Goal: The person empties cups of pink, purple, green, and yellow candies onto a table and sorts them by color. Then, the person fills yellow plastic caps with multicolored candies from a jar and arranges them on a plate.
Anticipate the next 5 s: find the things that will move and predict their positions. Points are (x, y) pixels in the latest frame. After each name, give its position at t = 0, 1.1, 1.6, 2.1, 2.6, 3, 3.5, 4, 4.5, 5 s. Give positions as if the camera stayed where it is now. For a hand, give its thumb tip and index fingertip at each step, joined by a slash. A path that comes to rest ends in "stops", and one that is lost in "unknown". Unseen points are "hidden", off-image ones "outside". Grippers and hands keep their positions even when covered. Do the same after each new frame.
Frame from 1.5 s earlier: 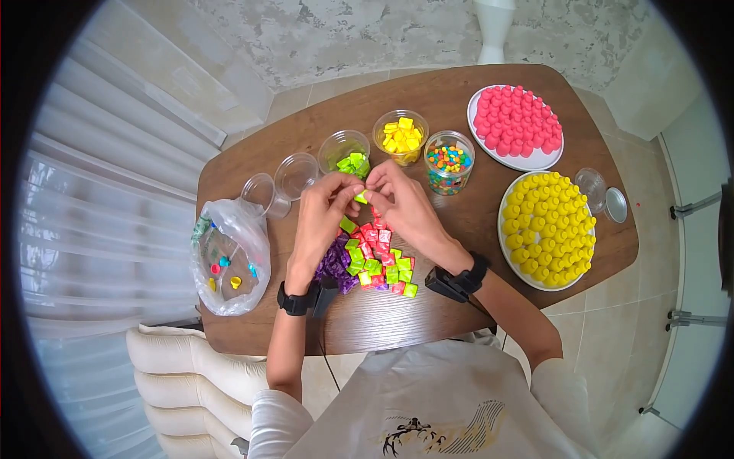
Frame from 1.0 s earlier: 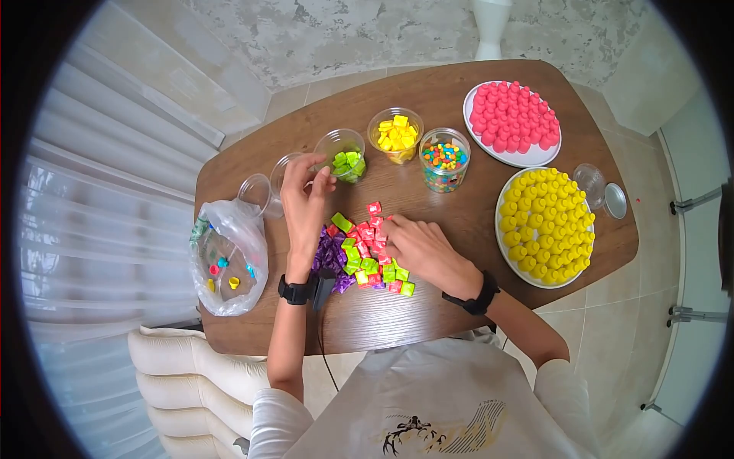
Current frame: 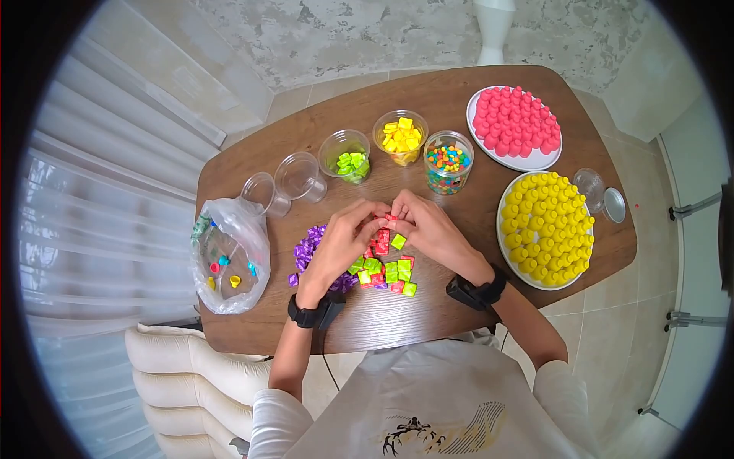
green wrapped candy: (398, 241) (389, 217) (379, 190) hidden hidden hidden hidden hidden hidden hidden
green wrapped candy: (404, 266) (404, 266) (404, 266) (401, 263) (401, 216) (339, 151) hidden hidden hidden hidden
green wrapped candy: (404, 274) (404, 274) (404, 274) (404, 274) (404, 274) (404, 274) (406, 262) (409, 249) (411, 237) (337, 150)
left hand: (383, 223)/(386, 213) (386, 231)/(384, 218) (374, 197)/(373, 199) (359, 172)/(355, 180) (403, 227)/(401, 209) (343, 160)/(336, 151) (355, 179)/(353, 171) (366, 187)/(366, 185) (407, 241)/(409, 227) (341, 163)/(336, 149)
right hand: (392, 225)/(400, 213) (393, 228)/(398, 214) (397, 213)/(399, 201) (403, 275)/(407, 256) (407, 222)/(405, 202) (402, 240)/(401, 226) (400, 282)/(406, 265) (425, 259)/(426, 245) (412, 229)/(419, 220) (405, 241)/(406, 230)

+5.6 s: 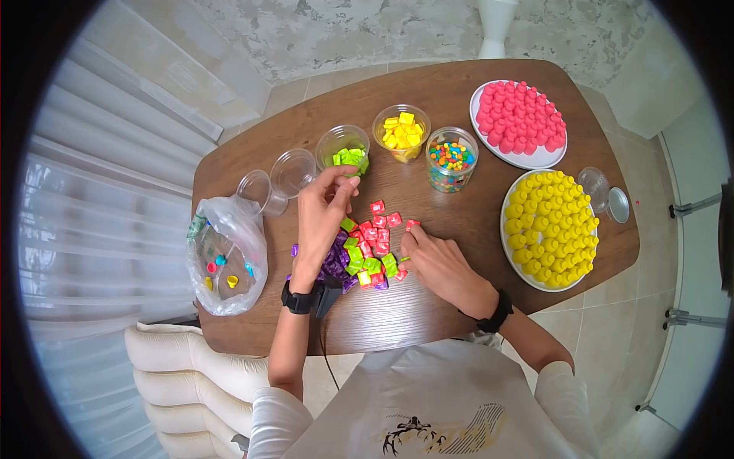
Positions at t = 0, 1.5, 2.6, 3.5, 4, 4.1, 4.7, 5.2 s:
green wrapped candy: (391, 270) (391, 270) (389, 272) (336, 154) hidden hidden hidden hidden
green wrapped candy: (389, 260) (389, 260) (389, 260) (389, 260) (388, 245) (389, 232) (331, 165) hidden
green wrapped candy: (373, 265) (373, 265) (373, 265) (373, 265) (373, 265) (373, 265) (373, 265) (372, 233)
left hand: (354, 181)/(356, 171) (380, 208)/(382, 201) (342, 177)/(338, 177) (346, 164)/(335, 150) (386, 221)/(385, 210) (391, 234)/(392, 221) (345, 152)/(327, 125) (380, 239)/(379, 223)
right hand: (409, 264)/(414, 249) (412, 247)/(419, 239) (394, 276)/(404, 263) (391, 261)/(394, 244) (396, 255)/(395, 238) (396, 239)/(398, 226) (376, 266)/(378, 249) (383, 238)/(386, 228)

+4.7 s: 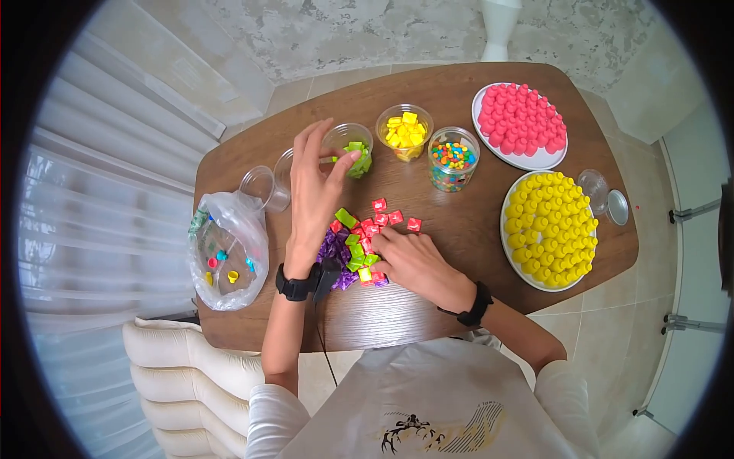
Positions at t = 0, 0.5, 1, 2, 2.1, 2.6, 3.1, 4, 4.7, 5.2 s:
green wrapped candy: (370, 259) (373, 229) (338, 157) hidden hidden hidden hidden hidden hidden hidden
green wrapped candy: hidden (375, 260) (375, 260) (384, 223) (387, 217) (346, 144) hidden hidden hidden hidden
green wrapped candy: (357, 250) (357, 250) (357, 250) (357, 250) (357, 250) (357, 250) (369, 255) (383, 214) hidden hidden
left hand: (349, 149)/(332, 122) (382, 235)/(380, 220) (350, 161)/(340, 141) (382, 220)/(385, 214) (383, 218)/(386, 211) (346, 152)/(340, 133) (351, 180)/(355, 172) (379, 222)/(379, 216) (348, 173)/(348, 187) (361, 193)/(360, 201)
right hand: (377, 262)/(379, 246) (385, 234)/(387, 225) (379, 253)/(385, 239) (392, 226)/(397, 219) (395, 224)/(398, 215) (382, 245)/(385, 234) (381, 259)/(385, 242) (392, 223)/(398, 215) (372, 268)/(368, 253) (375, 263)/(362, 247)

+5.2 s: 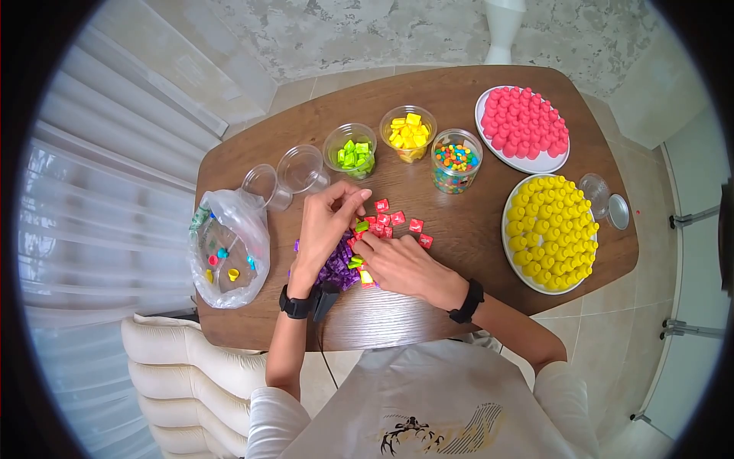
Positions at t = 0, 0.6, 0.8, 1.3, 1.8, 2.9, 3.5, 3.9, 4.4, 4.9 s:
green wrapped candy: (356, 262) (379, 224) (385, 212) (348, 147) hidden hidden hidden hidden hidden hidden
green wrapped candy: hidden (352, 265) (352, 265) (352, 265) (352, 265) (352, 262) (357, 221) hidden hidden hidden
green wrapped candy: (361, 226) (361, 226) (361, 226) (361, 226) (361, 226) (361, 226) (361, 226) (361, 226) (355, 220) (344, 160)
green wrapped candy: (351, 221) (351, 221) (351, 221) (351, 221) (351, 221) (351, 221) (347, 225) (344, 227) (343, 224) (346, 205)
left hand: (365, 193)/(363, 202) (383, 237)/(384, 212) (389, 223)/(391, 206) (358, 183)/(343, 154) (364, 219)/(360, 206) (348, 213)/(346, 211) (356, 225)/(360, 215) (336, 228)/(336, 222) (343, 230)/(343, 219) (347, 223)/(350, 211)
right hand: (376, 264)/(364, 247) (391, 227)/(391, 220) (397, 216)/(398, 210) (372, 290)/(374, 269) (375, 271)/(375, 255) (365, 263)/(362, 252) (368, 224)/(372, 217) (353, 148)/(360, 137) (361, 220)/(364, 213) (345, 168)/(354, 158)

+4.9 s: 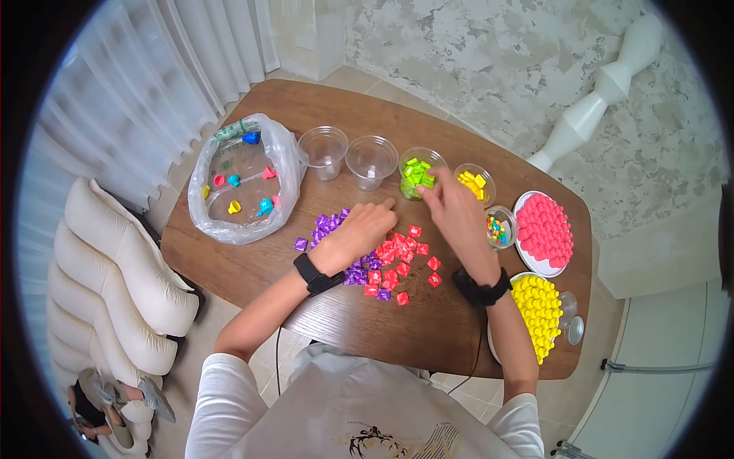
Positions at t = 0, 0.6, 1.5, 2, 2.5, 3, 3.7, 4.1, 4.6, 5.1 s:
green wrapped candy: (400, 215) (421, 197) hidden hidden hidden hidden hidden hidden hidden hidden
green wrapped candy: hidden (381, 218) (398, 216) hidden hidden hidden hidden hidden hidden hidden
pink wrapped candy: (435, 280) (435, 280) (435, 280) (435, 280) (435, 280) (430, 270) (388, 156) (392, 178) hidden hidden
pink wrapped candy: (434, 264) (434, 264) (434, 264) (434, 264) (434, 264) (434, 264) (434, 264) (433, 256) (419, 181) hidden
left hand: (380, 228)/(389, 220) (385, 208)/(389, 186) (392, 222)/(397, 211) (370, 175)/(375, 163) (366, 181)/(360, 153) (395, 212)/(396, 196) (385, 166)/(383, 160) (423, 230)/(424, 215) (407, 181)/(405, 175) (420, 224)/(424, 213)
right hand: (426, 187)/(434, 184) (420, 190)/(424, 196) (402, 223)/(410, 216) (434, 194)/(442, 188) (440, 246)/(448, 243) (428, 273)/(442, 262) (431, 232)/(443, 222) (430, 254)/(435, 246) (435, 232)/(447, 216) (429, 250)/(436, 243)

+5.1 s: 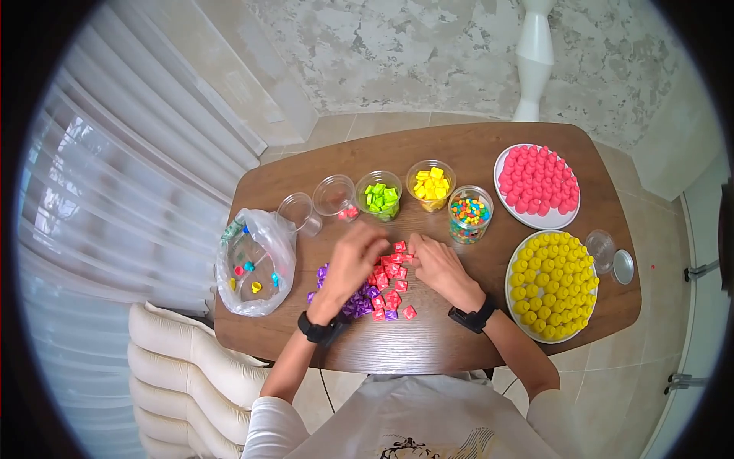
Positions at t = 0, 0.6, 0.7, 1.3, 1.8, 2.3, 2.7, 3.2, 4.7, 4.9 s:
pink wrapped candy: (409, 257) (340, 199) hidden hidden hidden hidden hidden hidden hidden hidden
pink wrapped candy: (400, 247) (400, 245) (399, 246) (370, 219) hidden hidden hidden hidden hidden hidden
pink wrapped candy: hidden (398, 258) (398, 258) (398, 258) (398, 258) (336, 189) (342, 199) hidden hidden hidden
pink wrapped candy: hidden hidden hidden (387, 260) (387, 260) (387, 260) (394, 257) (337, 191) hidden hidden
left hand: (383, 244)/(383, 232) (335, 193)/(337, 185) (349, 199)/(350, 191) (369, 223)/(367, 217) (375, 238)/(375, 225) (336, 192)/(331, 181) (392, 258)/(395, 244) (336, 198)/(332, 183) (351, 228)/(350, 224) (365, 254)/(368, 247)
right hand: (416, 259)/(418, 250) (407, 249)/(407, 238) (407, 253)/(405, 241) (393, 243)/(395, 230) (403, 258)/(407, 250) (396, 261)/(402, 254) (396, 263)/(402, 259) (399, 263)/(404, 256) (389, 267)/(390, 251) (388, 265)/(390, 253)

